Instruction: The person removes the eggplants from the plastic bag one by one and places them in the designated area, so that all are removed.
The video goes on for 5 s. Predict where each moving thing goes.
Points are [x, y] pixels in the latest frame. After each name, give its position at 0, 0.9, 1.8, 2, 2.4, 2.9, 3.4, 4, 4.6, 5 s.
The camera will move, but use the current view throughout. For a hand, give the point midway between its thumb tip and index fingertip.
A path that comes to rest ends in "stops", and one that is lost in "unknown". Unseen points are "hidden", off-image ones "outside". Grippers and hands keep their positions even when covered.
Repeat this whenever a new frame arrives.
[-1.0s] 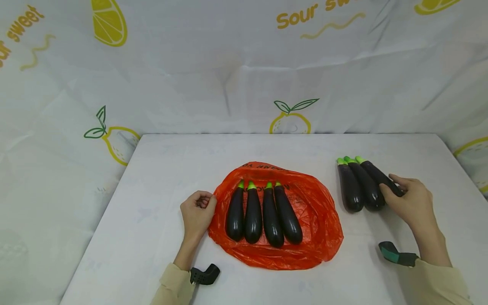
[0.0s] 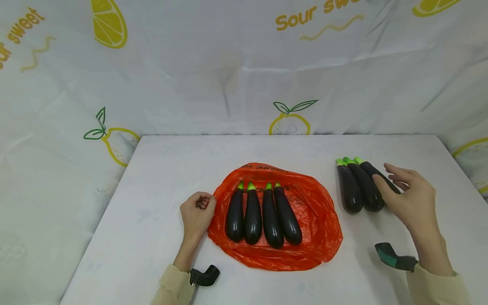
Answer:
right hand: [389, 172] [365, 177] [333, 187] [327, 189] [317, 193] [307, 200] [297, 208] [290, 212] stops

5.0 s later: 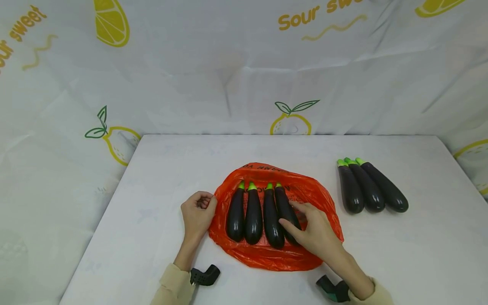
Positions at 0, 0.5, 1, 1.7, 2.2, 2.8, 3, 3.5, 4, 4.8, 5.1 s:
dark purple eggplant: [287, 215] [288, 215] [288, 215] [290, 212] [297, 208] [306, 203] [311, 200] [327, 192] [337, 185] [355, 178] [362, 175]
right hand: [290, 213] [292, 213] [292, 215] [295, 214] [301, 210] [312, 206] [317, 204] [334, 195] [346, 188] [365, 181] [373, 178]

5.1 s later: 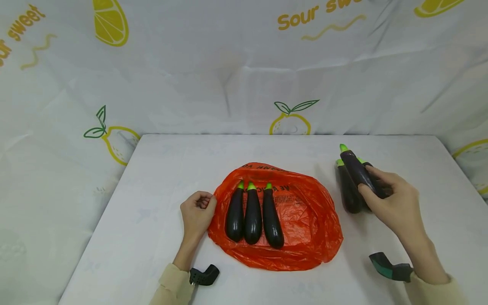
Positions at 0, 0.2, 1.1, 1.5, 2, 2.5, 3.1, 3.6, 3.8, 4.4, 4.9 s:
dark purple eggplant: [361, 175] [365, 172] [387, 165] [398, 166] [403, 167] [399, 171] [397, 172] [397, 174] stops
right hand: [372, 178] [378, 177] [401, 170] [410, 168] [415, 169] [409, 172] [407, 175] [408, 178] stops

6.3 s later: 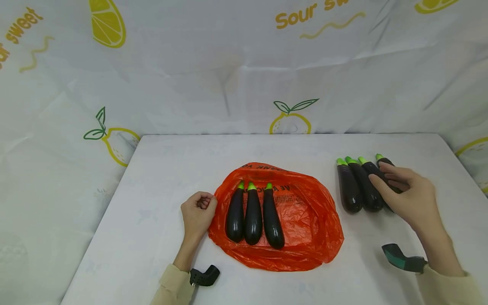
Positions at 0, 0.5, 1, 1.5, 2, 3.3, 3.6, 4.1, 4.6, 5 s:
right hand: [384, 174] [362, 178] [346, 182] [337, 184] [326, 189] [291, 210] [285, 213] [279, 216] [276, 218] [274, 221]

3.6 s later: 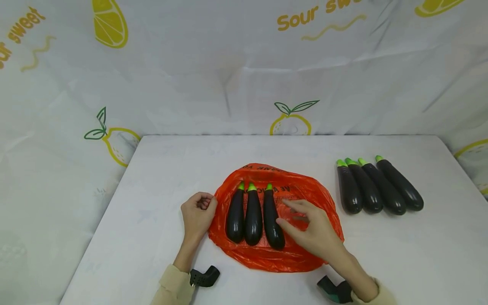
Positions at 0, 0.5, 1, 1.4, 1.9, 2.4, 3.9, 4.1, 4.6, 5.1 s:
dark purple eggplant: [273, 219] [273, 219] [273, 219] [272, 218] [274, 216] [284, 214] [289, 211] [291, 211] [297, 209] [306, 205]
right hand: [285, 213] [280, 217] [276, 219] [274, 221] [279, 219] [289, 217] [295, 218] [297, 217] [304, 215] [313, 210]

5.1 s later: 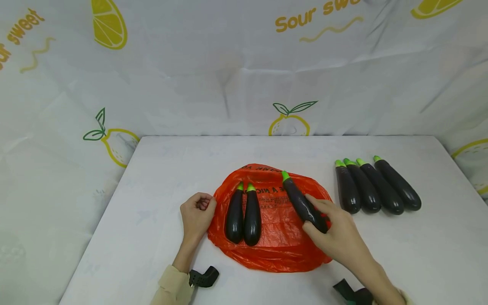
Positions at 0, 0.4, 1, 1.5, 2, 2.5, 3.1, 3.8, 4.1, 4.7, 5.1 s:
dark purple eggplant: [304, 205] [311, 201] [320, 198] [332, 193] [337, 191] [343, 188] [347, 186] [357, 183] [362, 181] [375, 177] [392, 172]
right hand: [312, 210] [319, 207] [327, 203] [341, 199] [347, 198] [352, 196] [358, 194] [369, 190] [374, 188] [388, 183] [406, 178]

